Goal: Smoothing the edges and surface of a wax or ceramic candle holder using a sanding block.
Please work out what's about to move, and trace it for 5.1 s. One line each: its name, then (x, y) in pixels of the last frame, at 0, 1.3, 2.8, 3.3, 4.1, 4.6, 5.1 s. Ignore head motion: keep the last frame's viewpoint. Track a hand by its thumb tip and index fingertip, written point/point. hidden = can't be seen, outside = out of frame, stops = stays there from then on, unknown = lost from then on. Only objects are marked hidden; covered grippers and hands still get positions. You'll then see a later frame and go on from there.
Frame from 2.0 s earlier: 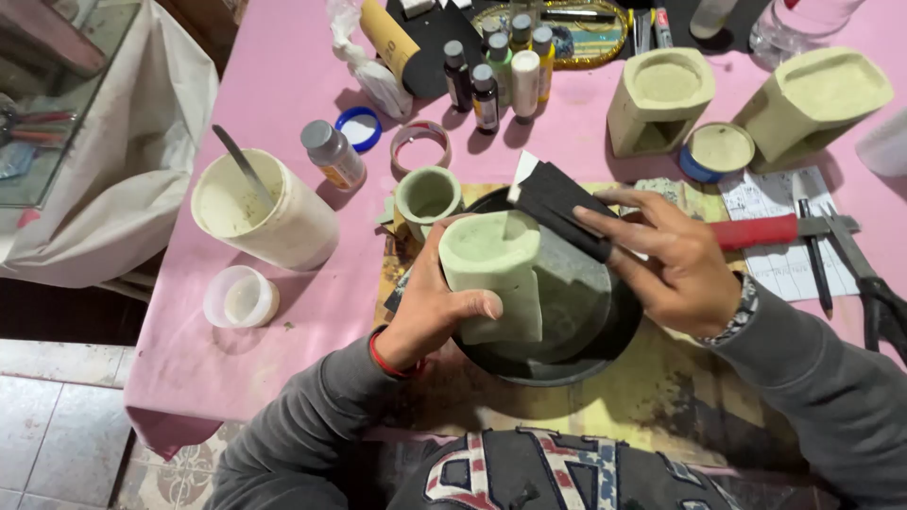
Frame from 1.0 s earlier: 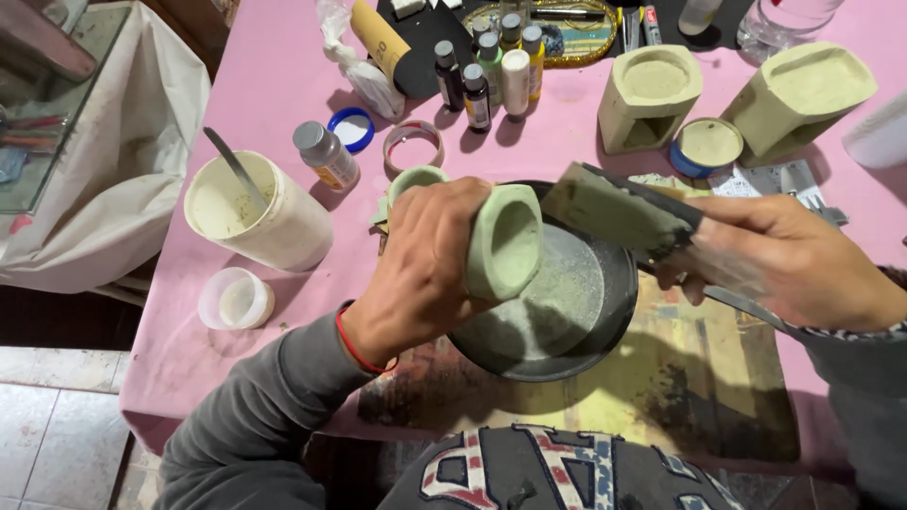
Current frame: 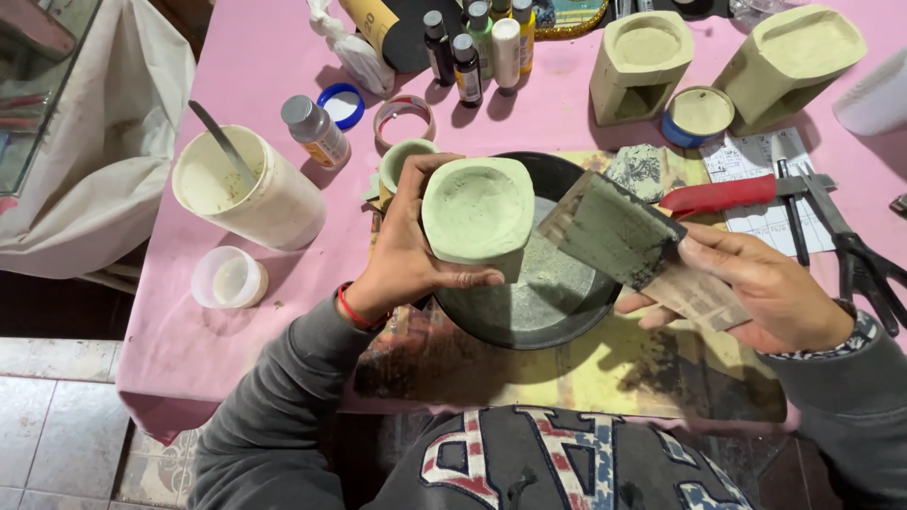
pale green candle holder: (478, 220) (452, 232) (456, 245) (469, 255) (466, 259) (471, 259) (484, 254)
sanding block with black sandpaper: (631, 245) (586, 212) (594, 218) (561, 252) (554, 239) (602, 236) (626, 223)
left hand: (498, 280)/(459, 161) (445, 243)/(441, 175) (386, 216)/(453, 200) (414, 245)/(466, 220) (415, 260)/(461, 224) (402, 250)/(458, 219) (419, 240)/(480, 219)
right hand: (690, 247)/(636, 250) (636, 240)/(597, 204) (653, 265)/(612, 233) (577, 317)/(580, 259) (561, 304)/(570, 255) (614, 274)/(604, 264) (692, 254)/(637, 240)

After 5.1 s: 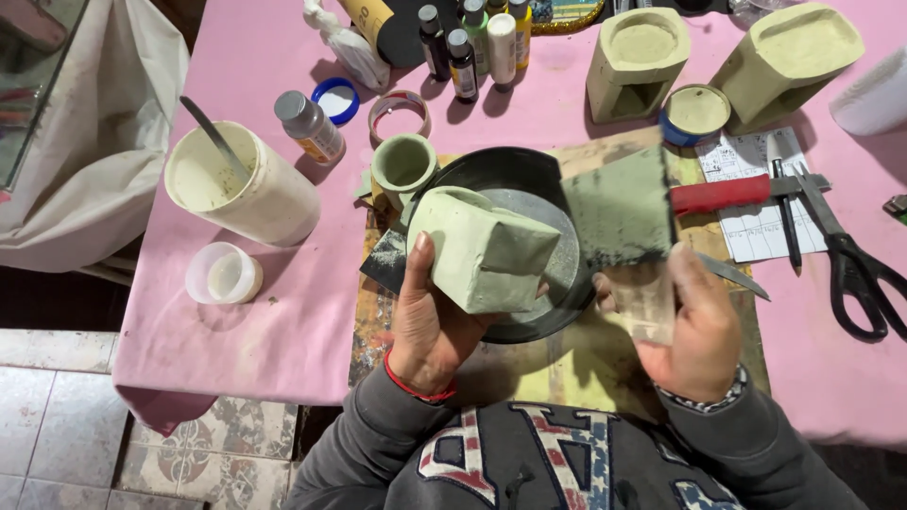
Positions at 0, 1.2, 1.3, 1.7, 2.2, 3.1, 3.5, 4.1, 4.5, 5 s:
pale green candle holder: (482, 251) (490, 258) (493, 261) (500, 298) (487, 290) (473, 272) (472, 277) (471, 273) (472, 271) (487, 291)
sanding block with black sandpaper: (624, 220) (641, 197) (619, 208) (566, 227) (555, 231) (549, 225) (538, 219) (554, 237) (550, 230) (530, 212)
left hand: (417, 236)/(478, 215) (421, 216)/(483, 220) (430, 217)/(490, 225) (455, 239)/(511, 260) (437, 238)/(505, 250) (424, 232)/(499, 254) (424, 236)/(497, 256) (421, 232)/(490, 241) (419, 233)/(489, 238) (439, 242)/(501, 259)
right hand: (689, 250)/(634, 236) (718, 220)/(649, 196) (701, 231)/(628, 222) (590, 308)/(592, 249) (582, 309)/(578, 254) (580, 302)/(575, 249) (568, 296)/(560, 244) (587, 312)/(580, 261) (584, 306)/(575, 254) (566, 292)/(553, 238)

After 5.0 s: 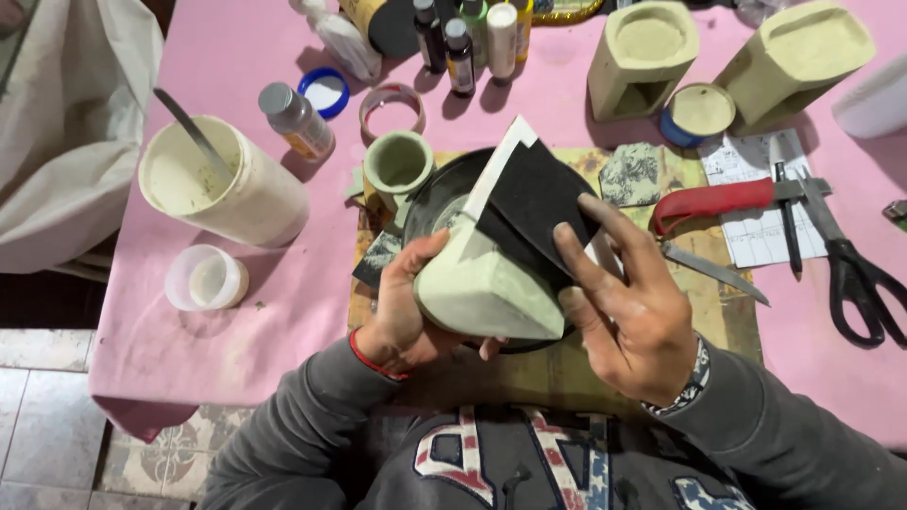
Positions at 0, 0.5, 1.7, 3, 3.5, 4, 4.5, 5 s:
pale green candle holder: (485, 283) (478, 282) (473, 274) (463, 251) (476, 226) (494, 237) (478, 224) (477, 229)
sanding block with black sandpaper: (536, 203) (550, 221) (540, 227) (552, 270) (556, 231) (560, 224) (570, 248) (548, 243)
left hand: (436, 231)/(500, 250) (426, 231)/(500, 246) (419, 238)/(494, 247) (410, 219)/(486, 225) (421, 191)/(493, 202) (442, 196)/(509, 204) (420, 186)/(495, 195) (428, 193)/(506, 204)
right hand: (570, 288)/(560, 232) (589, 306)/(578, 252) (582, 308)/(573, 259) (615, 329)/(581, 284) (614, 290)/(586, 242) (614, 276)/(583, 223) (623, 298)/(588, 253) (613, 304)/(585, 252)

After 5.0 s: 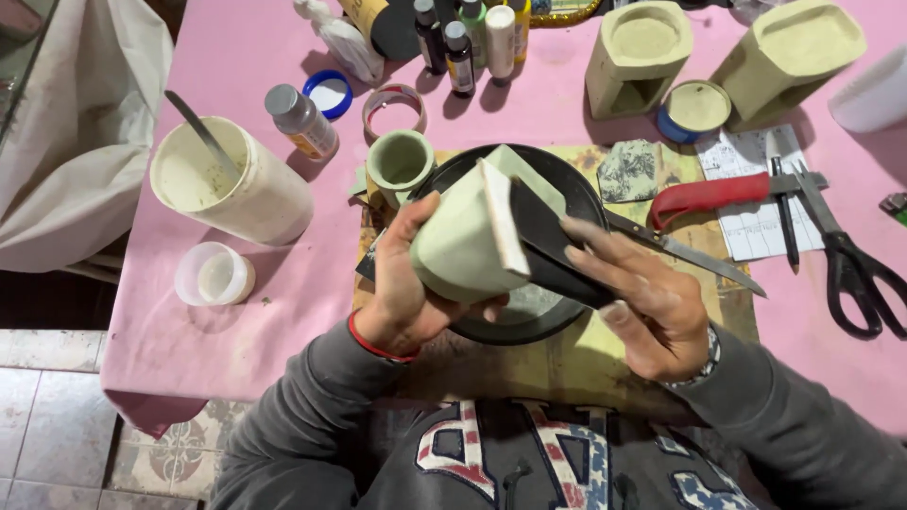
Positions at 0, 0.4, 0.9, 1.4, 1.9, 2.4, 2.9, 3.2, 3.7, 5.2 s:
pale green candle holder: (475, 229) (476, 229) (475, 238) (460, 231) (470, 244) (468, 257) (483, 273) (479, 267) (486, 273) (484, 275)
sanding block with black sandpaper: (543, 241) (537, 253) (526, 257) (535, 270) (613, 220) (564, 219) (544, 193) (552, 201) (550, 205) (544, 203)
left hand: (428, 195)/(503, 206) (424, 205)/(491, 215) (428, 212)/(485, 211) (404, 205)/(465, 198) (405, 215)/(480, 219) (412, 221)/(484, 230) (434, 225)/(501, 244) (431, 222)/(500, 238) stops
right hand: (606, 299)/(578, 249) (599, 317)/(576, 267) (583, 325)/(564, 269) (591, 332)/(568, 278) (672, 264)/(628, 229) (612, 272)/(606, 230) (587, 249)/(588, 227) (591, 260)/(589, 228) (594, 260)/(600, 229) (591, 259)/(599, 217)

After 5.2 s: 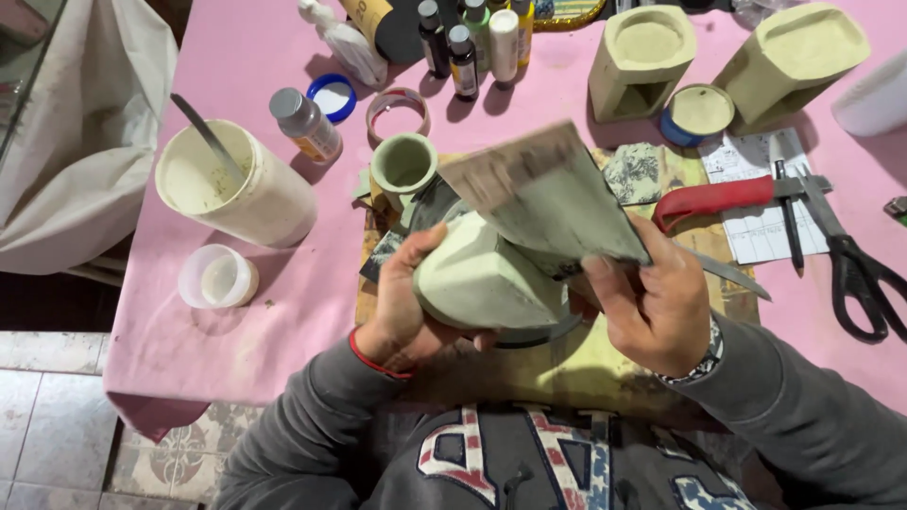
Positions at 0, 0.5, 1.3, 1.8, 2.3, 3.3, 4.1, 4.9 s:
pale green candle holder: (486, 275) (455, 243) (496, 241) (476, 249) (478, 266) (489, 264) (483, 261) (485, 290)
sanding block with black sandpaper: (547, 203) (556, 221) (576, 192) (576, 210) (585, 245) (555, 234) (578, 239) (555, 249)
left hand: (434, 227)/(497, 238) (401, 208)/(467, 208) (490, 288)/(446, 201) (466, 250)/(433, 190) (446, 219)/(482, 224) (451, 217)/(494, 234) (449, 231)/(482, 248) (459, 243)/(497, 260)
right hand: (594, 259)/(602, 217) (592, 274)/(583, 234) (602, 252)/(618, 217) (607, 274)/(616, 232) (615, 297)/(627, 252) (590, 279)/(604, 266) (601, 316)/(608, 256) (578, 308)/(576, 266)

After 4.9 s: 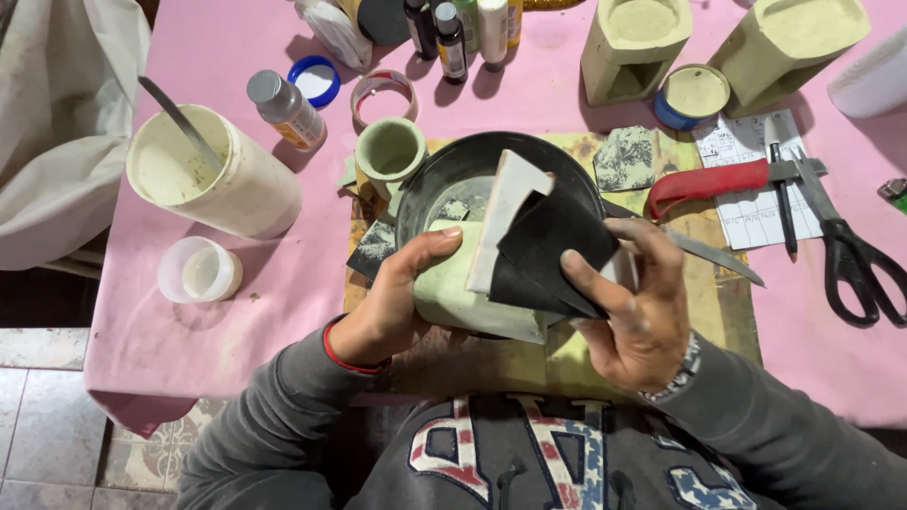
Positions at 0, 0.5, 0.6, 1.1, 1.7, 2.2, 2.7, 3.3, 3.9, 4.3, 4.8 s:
pale green candle holder: (475, 283) (474, 280) (470, 280) (472, 277) (467, 268) (466, 263) (464, 269) (466, 280) (468, 276) stops
sanding block with black sandpaper: (546, 241) (568, 185) (537, 228) (553, 203) (539, 204) (557, 178) (534, 201) (539, 206) (544, 189) (536, 217) (548, 180)
left hand: (446, 236)/(486, 252) (437, 238)/(479, 256) (434, 231)/(472, 243) (433, 238)/(471, 256) (431, 237)/(446, 230) (425, 238)/(438, 227) (421, 240)/(438, 227) (427, 237)/(466, 264) (426, 237)/(466, 257) (419, 237)/(459, 244) (421, 240)/(448, 232)
right hand: (569, 301)/(567, 259) (591, 261)/(592, 211) (573, 295)/(560, 253) (582, 272)/(581, 224) (574, 281)/(567, 226) (586, 250)/(580, 196) (575, 281)/(555, 226) (587, 301)/(565, 227) (584, 273)/(565, 209) (587, 292)/(556, 239) (589, 273)/(578, 207)

